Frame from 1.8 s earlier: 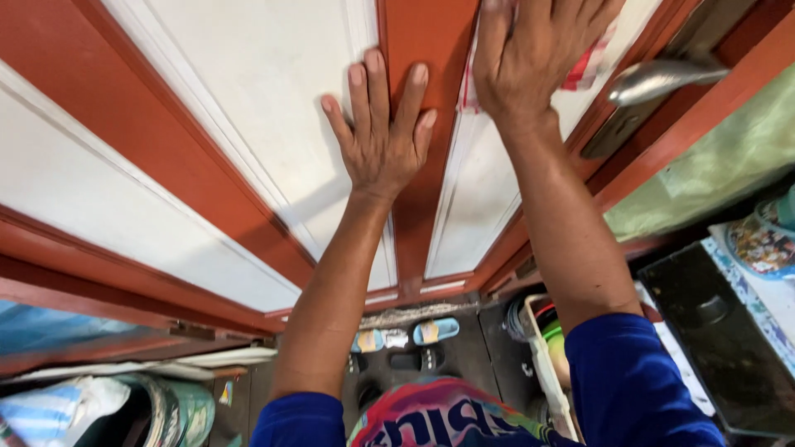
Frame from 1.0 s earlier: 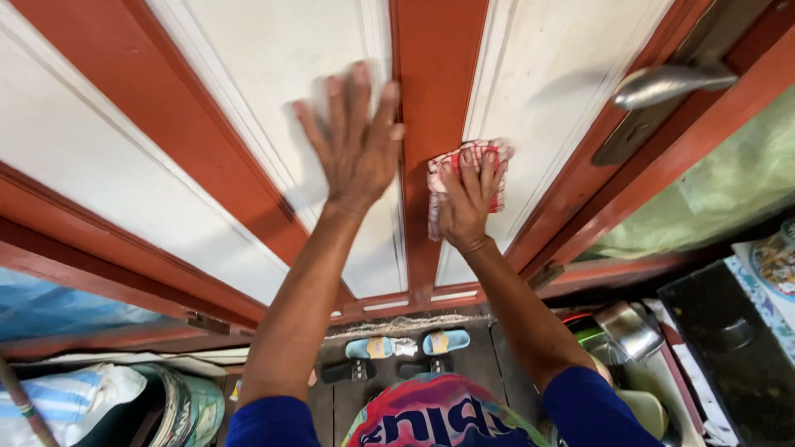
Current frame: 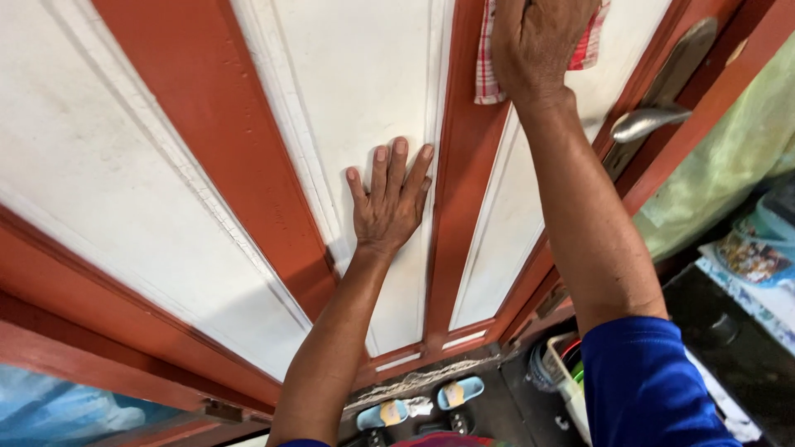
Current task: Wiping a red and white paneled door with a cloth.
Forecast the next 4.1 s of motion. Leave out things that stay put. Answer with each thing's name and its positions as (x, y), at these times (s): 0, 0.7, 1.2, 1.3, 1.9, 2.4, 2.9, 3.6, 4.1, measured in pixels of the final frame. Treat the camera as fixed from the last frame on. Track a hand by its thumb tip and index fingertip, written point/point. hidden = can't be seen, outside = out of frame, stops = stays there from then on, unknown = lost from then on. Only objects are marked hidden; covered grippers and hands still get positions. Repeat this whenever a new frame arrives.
red and white checkered cloth: (539, 40) (476, 209) (482, 170) (487, 133) (504, 10) (465, 102) (445, 172) (464, 19) hidden
left hand: (425, 174)/(428, 148) (408, 175)/(401, 145) (401, 172)/(395, 139) (403, 170)/(394, 138) (487, 99)/(482, 33) (426, 130)/(470, 91) (441, 182)/(454, 155) (501, 11)/outside unknown
right hand: outside/(520, 6) (450, 217)/(464, 188) (447, 177)/(458, 140) (449, 139)/(464, 95) outside (552, 132)/(539, 60) (511, 164)/(498, 127) (504, 115)/(520, 74) (493, 134)/(520, 86)

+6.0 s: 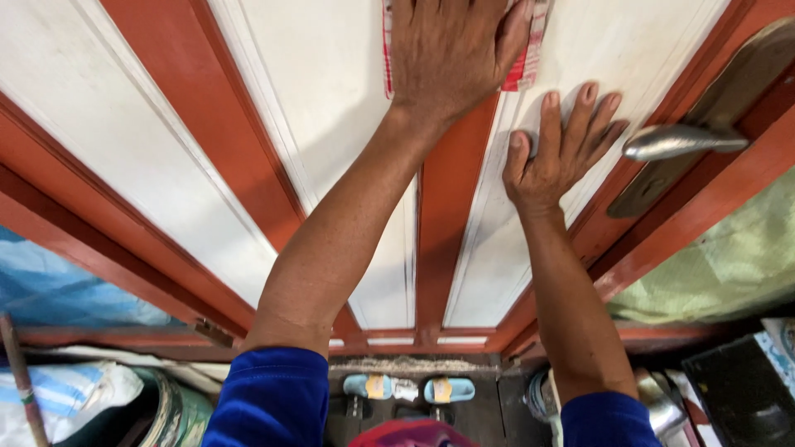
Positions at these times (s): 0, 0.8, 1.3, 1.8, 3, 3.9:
red and white checkered cloth: hidden (436, 201) (440, 82) hidden (417, 216) hidden
right hand: (519, 132)/(549, 91) (519, 125)/(552, 82) (517, 130)/(546, 87) (530, 132)/(561, 91) (489, 108)/(506, 59) (479, 111)/(498, 65)

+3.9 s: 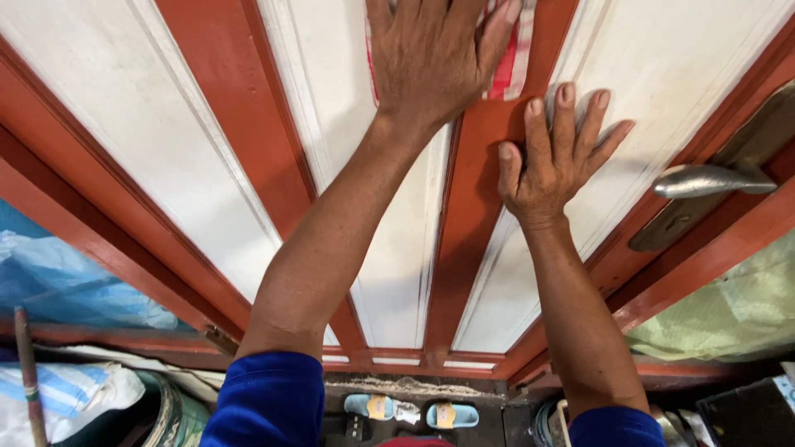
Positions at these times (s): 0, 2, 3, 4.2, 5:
red and white checkered cloth: hidden (417, 52) (406, 225) (411, 67) (403, 220)
right hand: (507, 142)/(529, 100) (522, 138)/(541, 96) (522, 126)/(549, 83) (502, 153)/(538, 109) (512, 144)/(548, 107)

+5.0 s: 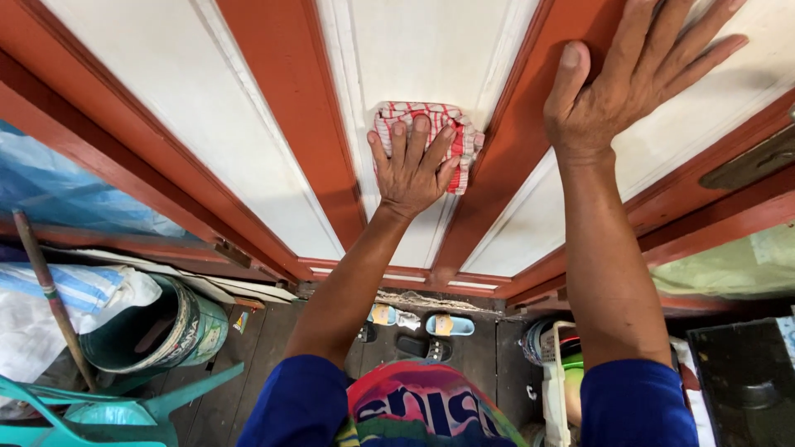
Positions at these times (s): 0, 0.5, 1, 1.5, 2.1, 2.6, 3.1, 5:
red and white checkered cloth: (425, 147) (439, 13) (426, 49) (414, 80) (413, 154) outside hidden outside
left hand: (457, 155)/(449, 127) (492, 26)/outside unknown
right hand: (575, 52)/outside (564, 52)/outside (560, 61)/(625, 8) (562, 73)/(630, 25) (532, 90)/(559, 40) (519, 103)/(559, 52) (503, 99)/(539, 52) (506, 97)/(533, 48)

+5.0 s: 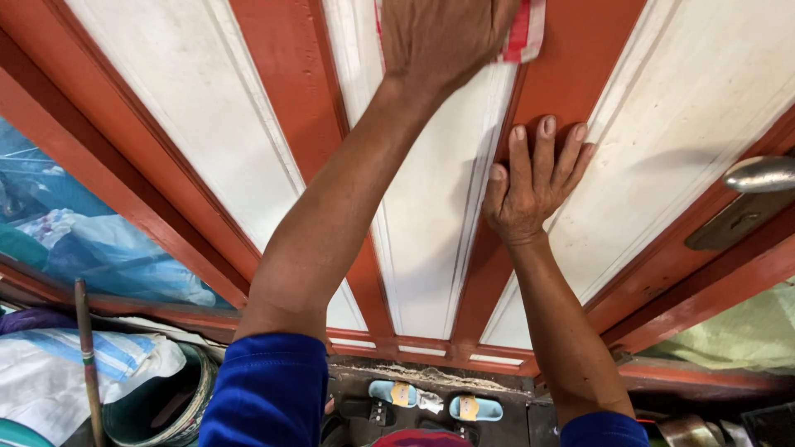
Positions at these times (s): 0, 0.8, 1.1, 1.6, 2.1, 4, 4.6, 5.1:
red and white checkered cloth: (460, 22) (430, 211) (428, 232) (430, 80) hidden hidden (422, 232) (416, 148)
left hand: outside/(485, 0) (457, 218)/(452, 191) (450, 236)/(444, 212) (471, 87)/(450, 32) unknown
right hand: (497, 162)/(516, 124) (503, 168)/(519, 121) (506, 149)/(515, 121) (505, 157)/(515, 125) (506, 161)/(523, 127) (513, 170)/(531, 132) (510, 165)/(529, 127) (510, 163)/(527, 128)

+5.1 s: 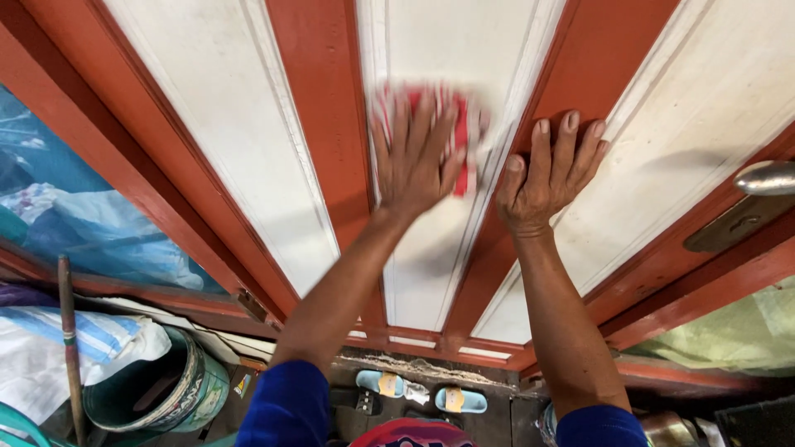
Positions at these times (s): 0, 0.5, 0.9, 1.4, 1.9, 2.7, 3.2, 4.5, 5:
red and white checkered cloth: (427, 138) (426, 138) (425, 138) (410, 224) (414, 181) (435, 7) (412, 172) hidden (452, 142)
right hand: (522, 156)/(541, 121) (527, 158)/(548, 125) (530, 156)/(552, 124) (526, 153)/(549, 121) (523, 148)/(545, 115) (522, 154)/(543, 126) (512, 155)/(529, 124) (510, 170)/(525, 136) (517, 170)/(531, 131)

